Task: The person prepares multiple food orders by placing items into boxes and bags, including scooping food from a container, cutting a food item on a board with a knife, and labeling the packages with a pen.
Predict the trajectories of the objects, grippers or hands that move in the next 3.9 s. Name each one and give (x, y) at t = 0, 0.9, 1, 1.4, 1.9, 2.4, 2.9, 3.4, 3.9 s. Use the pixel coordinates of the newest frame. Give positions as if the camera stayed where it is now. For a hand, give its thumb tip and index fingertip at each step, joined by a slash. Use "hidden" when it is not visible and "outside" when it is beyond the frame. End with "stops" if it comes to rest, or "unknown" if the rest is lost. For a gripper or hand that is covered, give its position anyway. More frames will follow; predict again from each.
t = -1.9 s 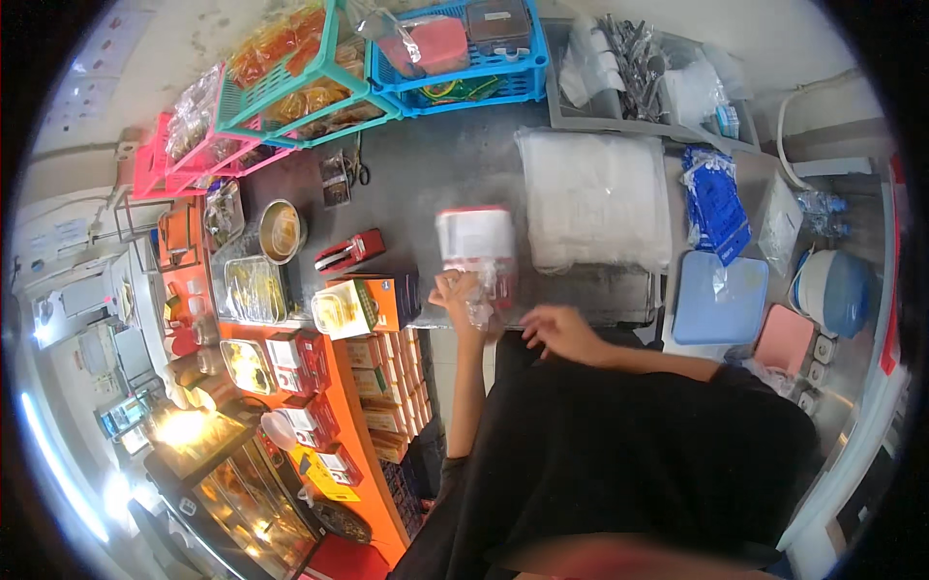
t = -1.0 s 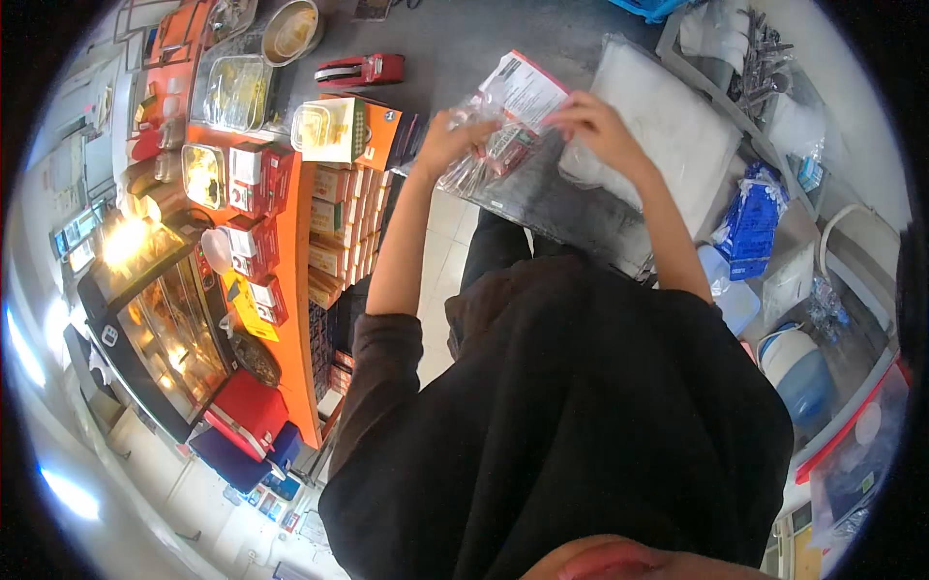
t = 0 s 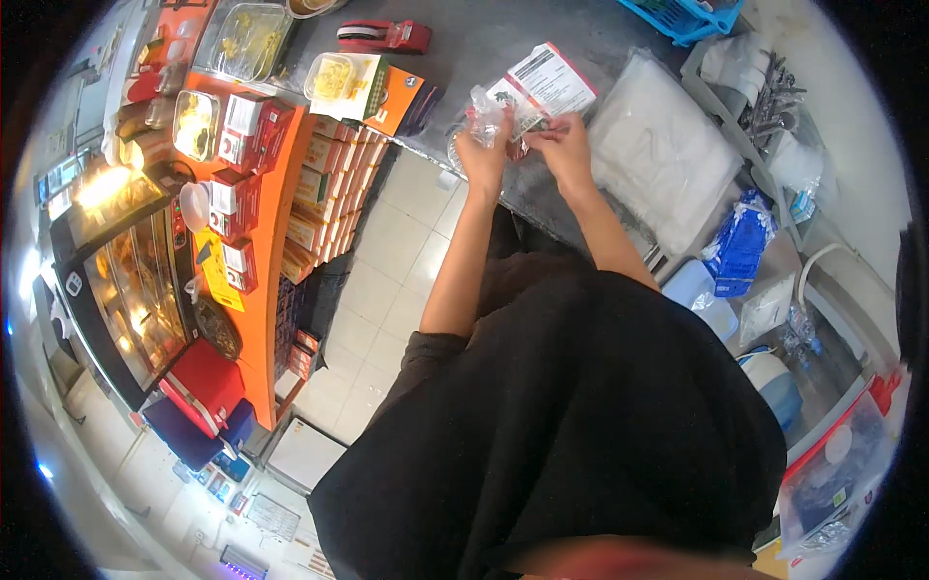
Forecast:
bagged red and white food box: (531, 101) (527, 96) (529, 96) (529, 93) (539, 96) (520, 94) (594, 330) (626, 410) (591, 413)
left hand: (512, 111)/(511, 116) (511, 116)/(506, 113) (512, 115)/(507, 112) (510, 114)/(506, 110) (516, 122)/(510, 103) (446, 106)/(421, 73) (546, 186)/(547, 173) (630, 347)/(636, 337) (441, 254)/(440, 245)
right hand: (531, 130)/(547, 122) (529, 112)/(557, 99) (527, 109)/(557, 97) (524, 106)/(555, 93) (535, 114)/(516, 84) (460, 104)/(450, 78) (587, 276)/(615, 278) (628, 387)/(641, 392) (557, 319)/(565, 315)

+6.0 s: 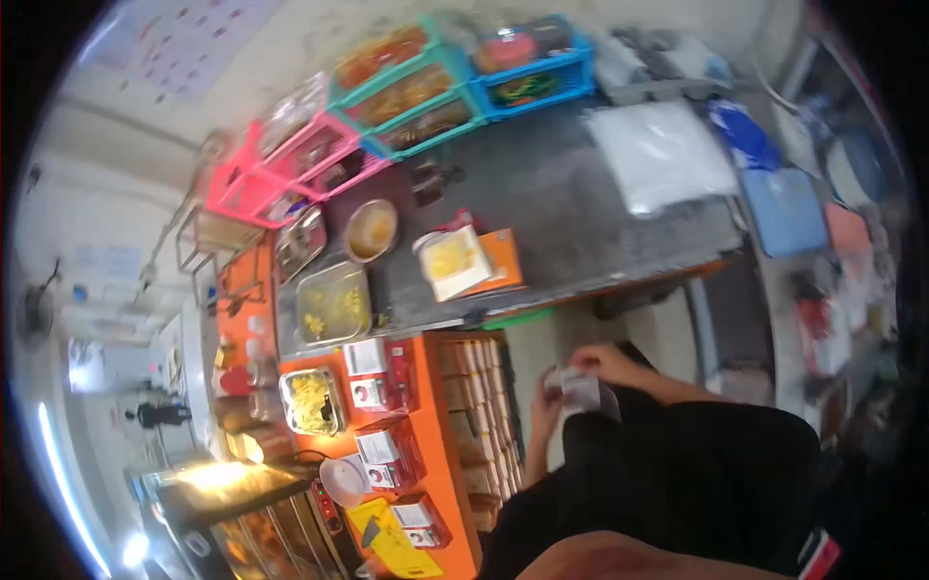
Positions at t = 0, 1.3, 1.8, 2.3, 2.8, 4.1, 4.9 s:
white paper order slip: (581, 391) (560, 139) stops
clear plastic bag: hidden (652, 149) (686, 105) (696, 143) (687, 158) (629, 141) (612, 211)
left hand: (569, 387)/(551, 373) (647, 201)/(650, 187) (677, 193)/(664, 162) (668, 103)/(656, 92) (621, 159)/(625, 167) (577, 163)/(588, 134) (582, 257)/(567, 246)
right hand: (576, 364)/(572, 358) (657, 174)/(653, 171) (706, 94)/(693, 92) (737, 116)/(733, 113) (739, 140)/(735, 137) (664, 139)/(635, 101) (661, 212)/(647, 187)

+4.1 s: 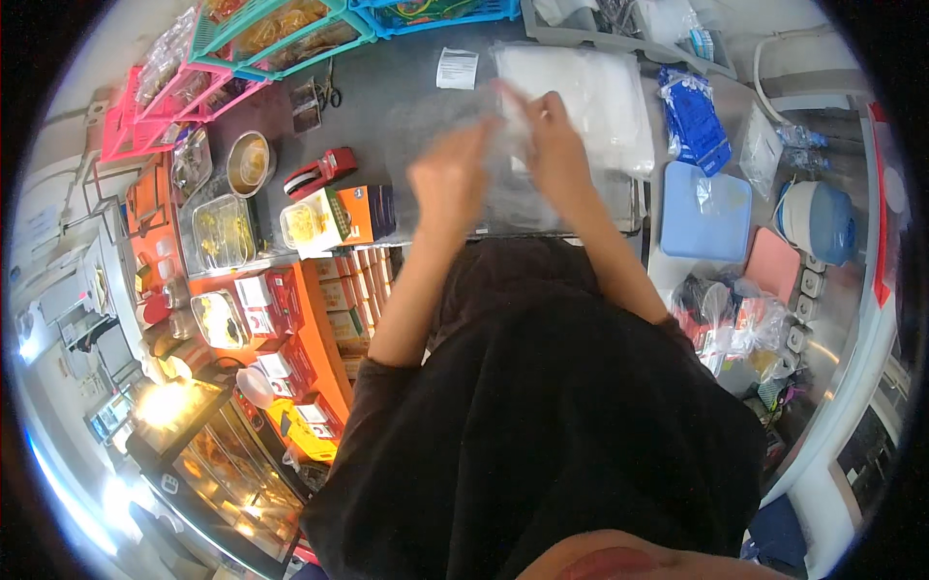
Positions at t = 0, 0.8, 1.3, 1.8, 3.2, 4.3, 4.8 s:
clear plastic bag: (486, 152) (470, 192) (498, 200) (481, 210) (480, 214) (468, 186) (457, 186)
orange food box: (360, 213) (360, 213) (360, 213) (360, 213) (372, 217) (471, 225) (445, 222)
white box with yellow lettering: (316, 222) (316, 222) (316, 222) (316, 222) (327, 224) (465, 227) (434, 236)
small clear tub of yellow food: (302, 223) (302, 223) (302, 223) (302, 223) (324, 222) (480, 225) (460, 225)
left hand: (431, 150)/(451, 117) (442, 216)/(429, 201) (435, 226)/(434, 225) (465, 215)/(466, 196) (304, 200)/(331, 195) (424, 219)/(425, 216) (424, 221)/(424, 203)
right hand: (553, 134)/(523, 90) (527, 204)/(518, 173) (492, 219)/(475, 192) (496, 207)/(479, 183) (368, 181)/(394, 179) (511, 193)/(527, 184) (472, 253)/(419, 210)

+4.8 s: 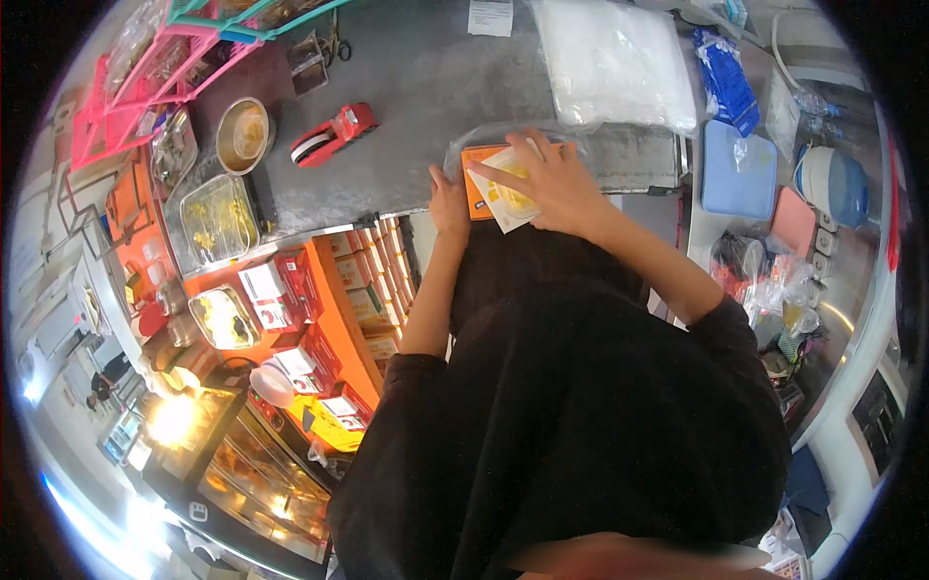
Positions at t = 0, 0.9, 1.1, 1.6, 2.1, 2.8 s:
clear plastic bag: (508, 138) (528, 136) (530, 135) (520, 131) (529, 127) (546, 131)
orange food box: (486, 180) (544, 175) stops
white box with yellow lettering: (508, 193) (504, 181) (504, 182) (500, 174) stops
small clear tub of yellow food: (523, 181) (562, 182) (568, 175) stops
left hand: (458, 179)/(457, 160) (458, 162)/(464, 149) (457, 161)/(459, 146) (451, 141)/(451, 128) (478, 137)/(485, 112) (464, 190)/(458, 133)
right hand: (534, 212)/(478, 164) (561, 190)/(556, 138) (596, 167)/(603, 119) (567, 155)/(576, 145) (580, 141)/(578, 148) (616, 166)/(604, 176)

